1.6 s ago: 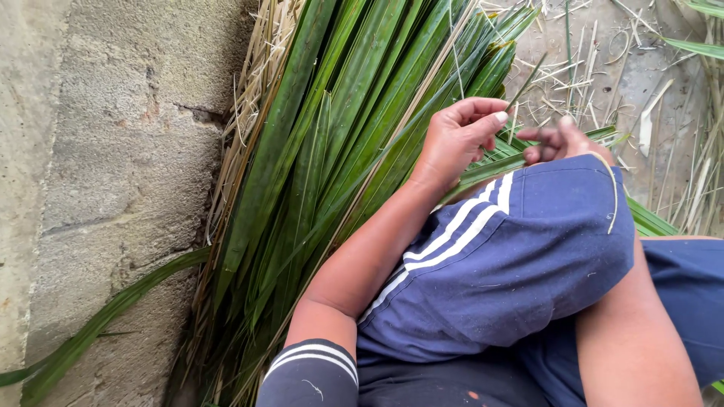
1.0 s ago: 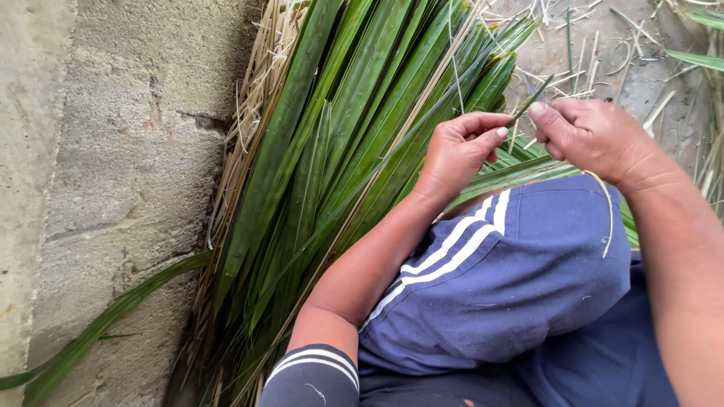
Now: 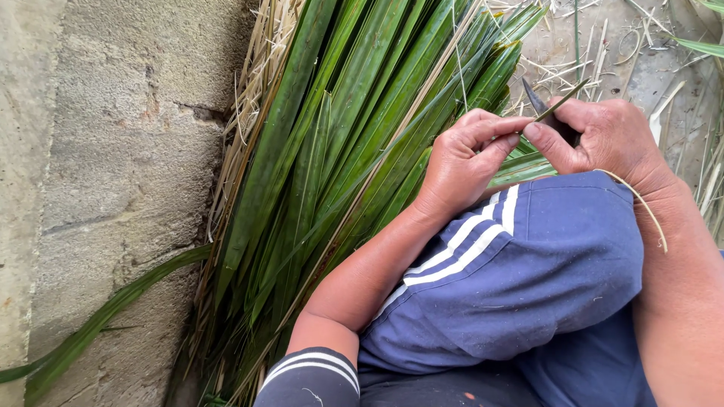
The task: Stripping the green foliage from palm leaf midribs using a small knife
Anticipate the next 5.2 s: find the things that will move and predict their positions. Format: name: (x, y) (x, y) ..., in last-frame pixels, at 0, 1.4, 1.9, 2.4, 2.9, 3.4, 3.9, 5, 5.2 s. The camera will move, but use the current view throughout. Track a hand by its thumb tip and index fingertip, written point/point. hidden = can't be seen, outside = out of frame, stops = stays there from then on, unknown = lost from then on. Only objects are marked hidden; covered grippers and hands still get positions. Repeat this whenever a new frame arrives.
small knife: (552, 119) (553, 136) (557, 137) (551, 136) (569, 118) (562, 362) outside stops
thin palm leaf midrib: (529, 122) (524, 131) (523, 133) (518, 131) (502, 110) (503, 105) (541, 104) (593, 100) (585, 95)
left hand: (516, 141)/(527, 123) (504, 144)/(518, 136) (504, 145)/(517, 137) (502, 142)/(512, 137) (495, 126)/(507, 100) (500, 117)/(507, 88) (519, 129)/(550, 101) (576, 112)/(601, 83) (573, 102)/(594, 76)
right hand: (536, 131)/(556, 129) (524, 136)/(548, 138) (522, 134)/(557, 141) (518, 132)/(549, 139) (539, 144)/(594, 133) (524, 346)/(583, 282) (616, 201)/(623, 162) (637, 71)/(652, 63) (638, 69)/(654, 66)

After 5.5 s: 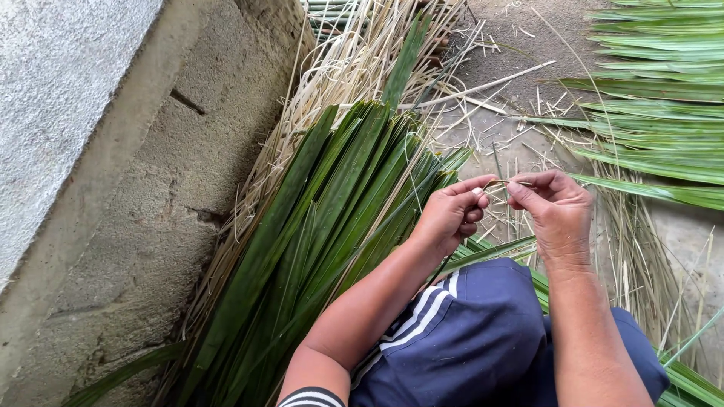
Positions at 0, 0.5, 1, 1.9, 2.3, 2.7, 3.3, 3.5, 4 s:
thin palm leaf midrib: (488, 187) (492, 189) (483, 193) (473, 204) (471, 207) (478, 203) (482, 202) (475, 208) (484, 193)
left hand: (481, 190)/(490, 175) (484, 184)/(499, 179) (484, 153)/(472, 189) (450, 152)/(456, 180) (452, 140)/(464, 171) (474, 145)/(478, 178) (486, 140)/(492, 174) (472, 138)/(479, 170) (487, 143)/(493, 172)
right hand: (510, 181)/(522, 182) (519, 195)/(536, 189) (506, 200)/(515, 197) (482, 206)/(480, 198) (469, 208)/(469, 203) (478, 204)/(481, 197) (482, 201)/(490, 195) (472, 209)/(478, 200) (484, 194)/(490, 189)

